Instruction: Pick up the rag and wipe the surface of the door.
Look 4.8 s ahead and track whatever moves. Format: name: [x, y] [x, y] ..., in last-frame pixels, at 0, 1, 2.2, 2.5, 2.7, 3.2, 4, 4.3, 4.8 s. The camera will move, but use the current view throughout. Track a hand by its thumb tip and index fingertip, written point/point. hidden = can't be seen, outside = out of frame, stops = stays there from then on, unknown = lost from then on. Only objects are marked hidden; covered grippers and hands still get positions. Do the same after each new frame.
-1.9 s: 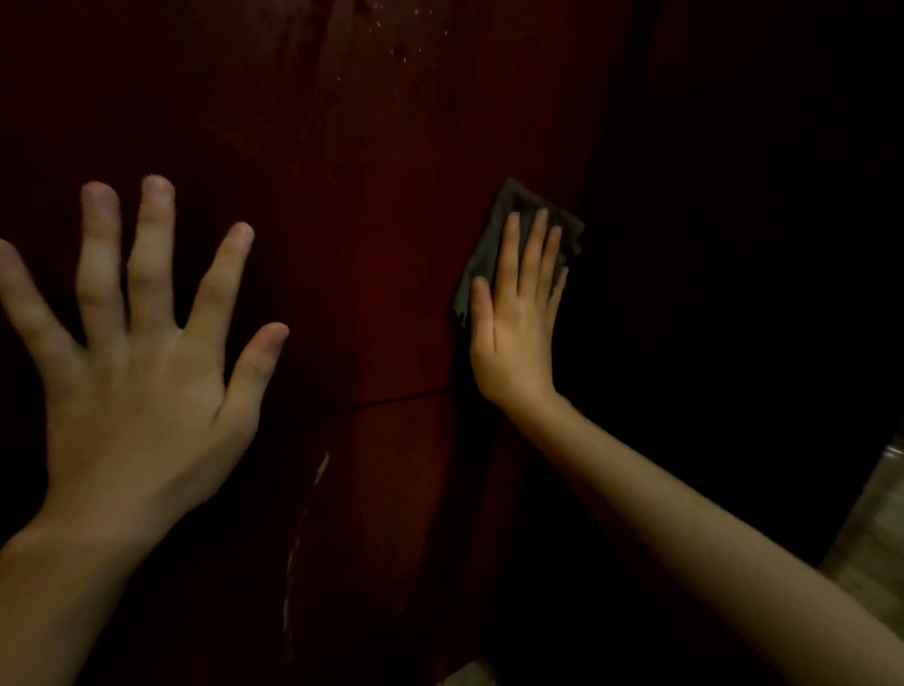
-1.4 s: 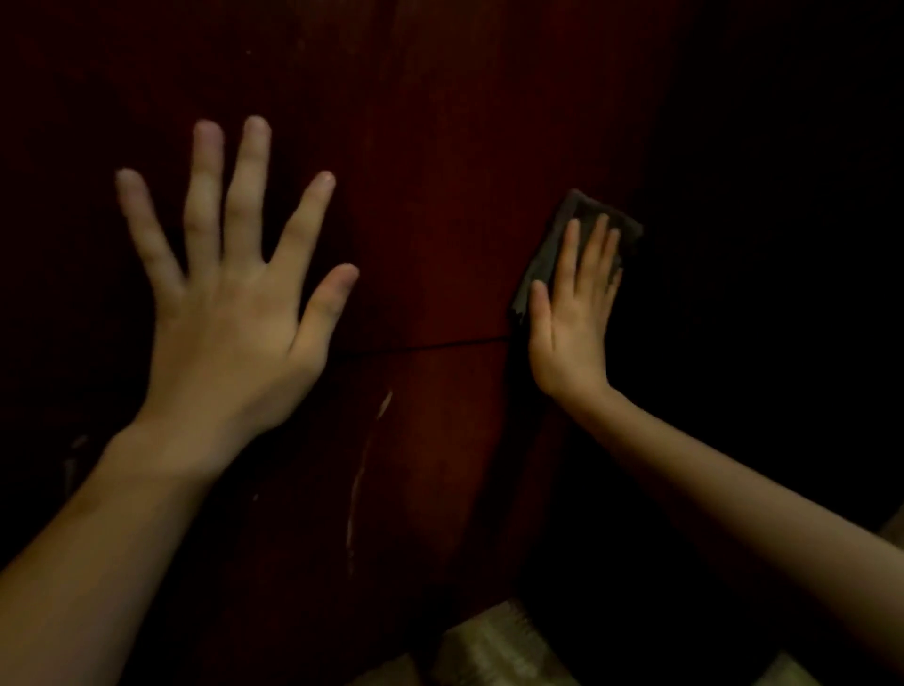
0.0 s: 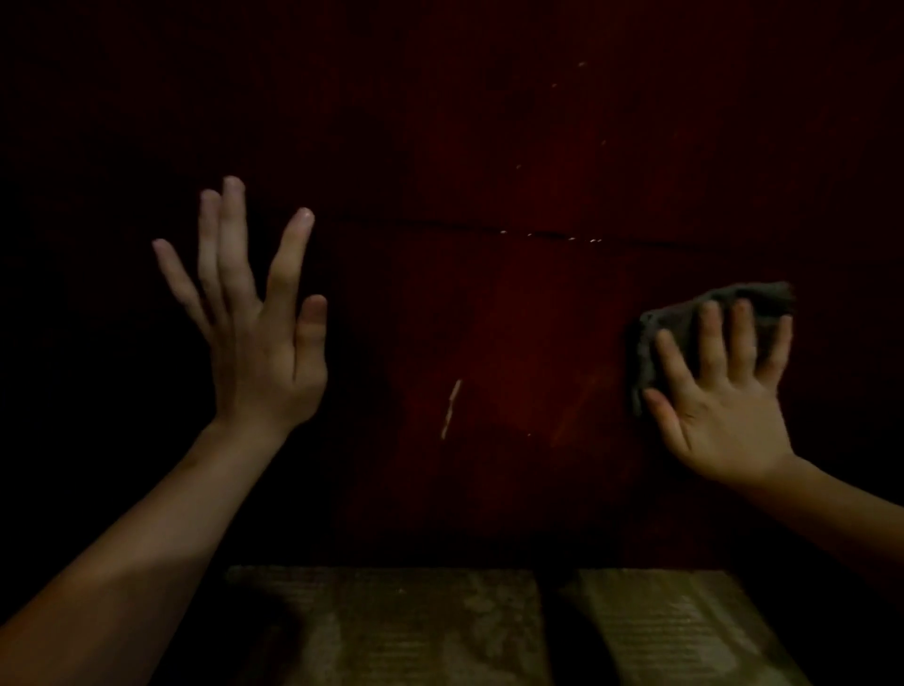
dark gray rag: [709, 347] [751, 440] [847, 446] [765, 540] [747, 564] outside [836, 232] [636, 463] [620, 392]
left hand: [313, 279]/[295, 201] [563, 386]/[575, 315] [813, 376]/[838, 304] [798, 413]/[825, 348] [806, 412]/[818, 347] [804, 423]/[819, 354] [615, 374]/[627, 304] [584, 366]/[599, 296] [514, 374]/[524, 305]
right hand: [646, 387]/[660, 316] [745, 484]/[695, 439] [787, 463]/[838, 413] [727, 548]/[748, 513] [713, 569]/[727, 537] [869, 349]/outside [818, 252]/[860, 190] [605, 483]/[608, 436] [588, 420]/[589, 367]

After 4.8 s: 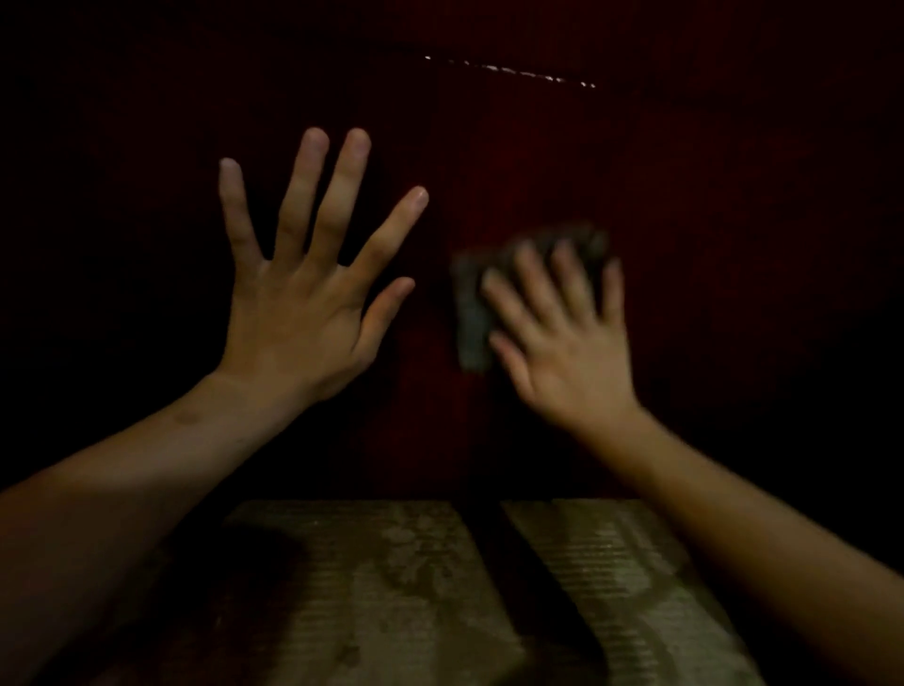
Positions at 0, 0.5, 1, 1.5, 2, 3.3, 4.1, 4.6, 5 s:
dark gray rag: [531, 297] [423, 457] [398, 83] [349, 467] outside [170, 447] outside [650, 124] outside
left hand: [401, 269]/[405, 174] [278, 265]/[238, 180] [159, 255]/[81, 157] [133, 231]/[60, 139] [39, 249]/outside outside outside [254, 135]/outside [310, 69]/outside
right hand: [497, 332]/[494, 265] [446, 492]/[397, 445] [346, 176]/[363, 29] [377, 515]/[309, 471] [189, 8]/outside [197, 511]/[126, 468] outside [605, 193]/[627, 65] [570, 56]/outside

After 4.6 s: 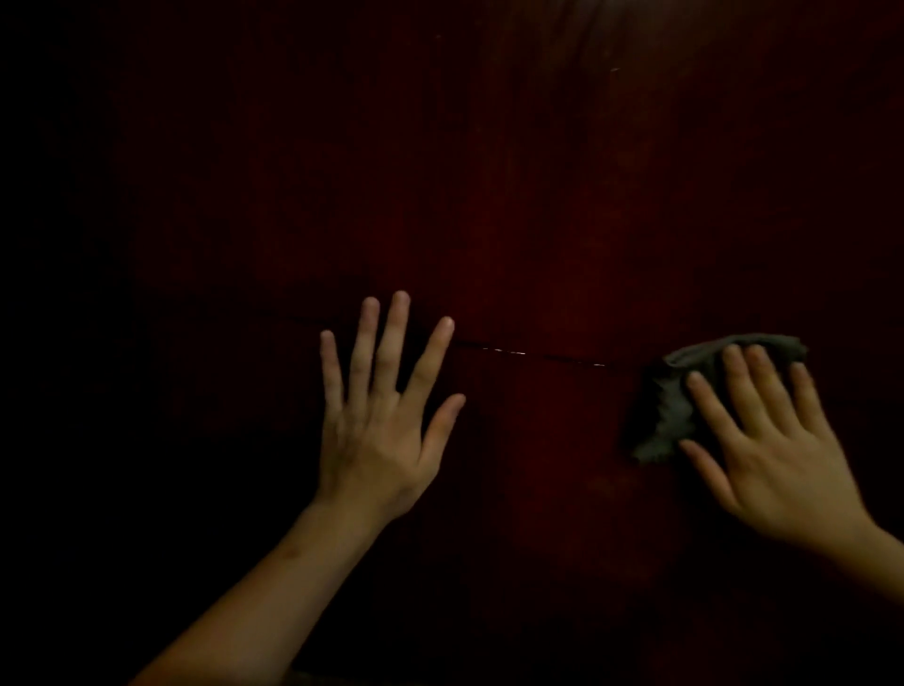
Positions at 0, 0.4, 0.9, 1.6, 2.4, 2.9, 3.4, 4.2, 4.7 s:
dark gray rag: [718, 396] [712, 320] [874, 230] outside [270, 29] [445, 117] [538, 303] outside outside
left hand: [453, 394]/[435, 317] [504, 369]/[483, 298] [574, 288]/[547, 181] [604, 233]/[559, 55] [290, 164]/[248, 132] [309, 122]/[289, 112] [465, 326]/[465, 325] [281, 685]/[301, 649] outside
right hand: [687, 434]/[696, 360] [663, 362]/[698, 279] [801, 285]/[865, 206] outside [307, 136]/[228, 33] [425, 205]/[393, 97] [527, 392]/[506, 286] outside/[370, 666] outside

